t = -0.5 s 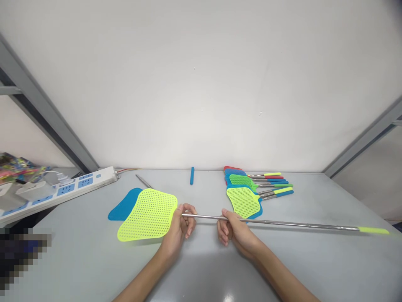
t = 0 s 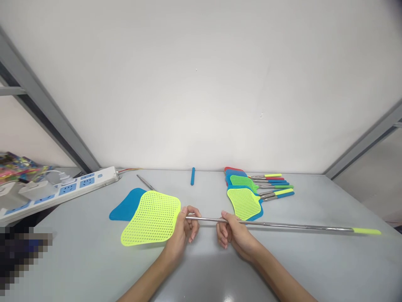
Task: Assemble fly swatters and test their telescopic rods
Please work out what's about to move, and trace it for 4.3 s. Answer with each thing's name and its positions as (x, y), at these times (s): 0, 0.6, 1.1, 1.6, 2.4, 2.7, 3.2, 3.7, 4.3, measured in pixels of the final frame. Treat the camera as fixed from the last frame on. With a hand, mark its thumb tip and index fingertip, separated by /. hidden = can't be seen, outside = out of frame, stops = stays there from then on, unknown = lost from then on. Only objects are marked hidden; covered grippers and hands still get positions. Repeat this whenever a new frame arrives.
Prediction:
neon yellow fly swatter with extended telescopic rod: (158, 218) (160, 224) (162, 228) (163, 229) (163, 228) (164, 222) (166, 223) (170, 221) (163, 228)
left hand: (187, 207)/(200, 217) (190, 211)/(204, 220) (194, 214)/(208, 222) (195, 214)/(211, 221) (197, 214)/(214, 222) (196, 213)/(212, 222) (197, 211)/(211, 220) (200, 213)/(210, 219) (212, 222)/(212, 227)
right hand: (223, 211)/(227, 236) (222, 212)/(226, 238) (221, 214)/(225, 239) (221, 214)/(224, 239) (220, 213)/(221, 233) (220, 213)/(219, 232) (221, 213)/(221, 231) (223, 211)/(224, 228) (219, 214)/(219, 231)

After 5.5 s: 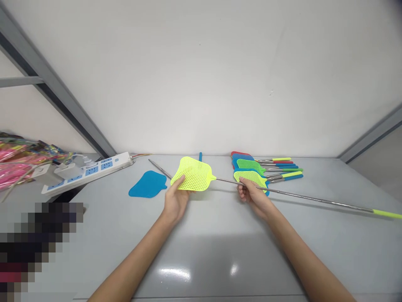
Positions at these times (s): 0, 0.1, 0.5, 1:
neon yellow fly swatter with extended telescopic rod: (195, 174) (195, 176) (193, 183) (195, 186)
left hand: (186, 176)/(191, 171) (179, 173)/(185, 169) (185, 174)/(193, 171) (192, 183)/(195, 176)

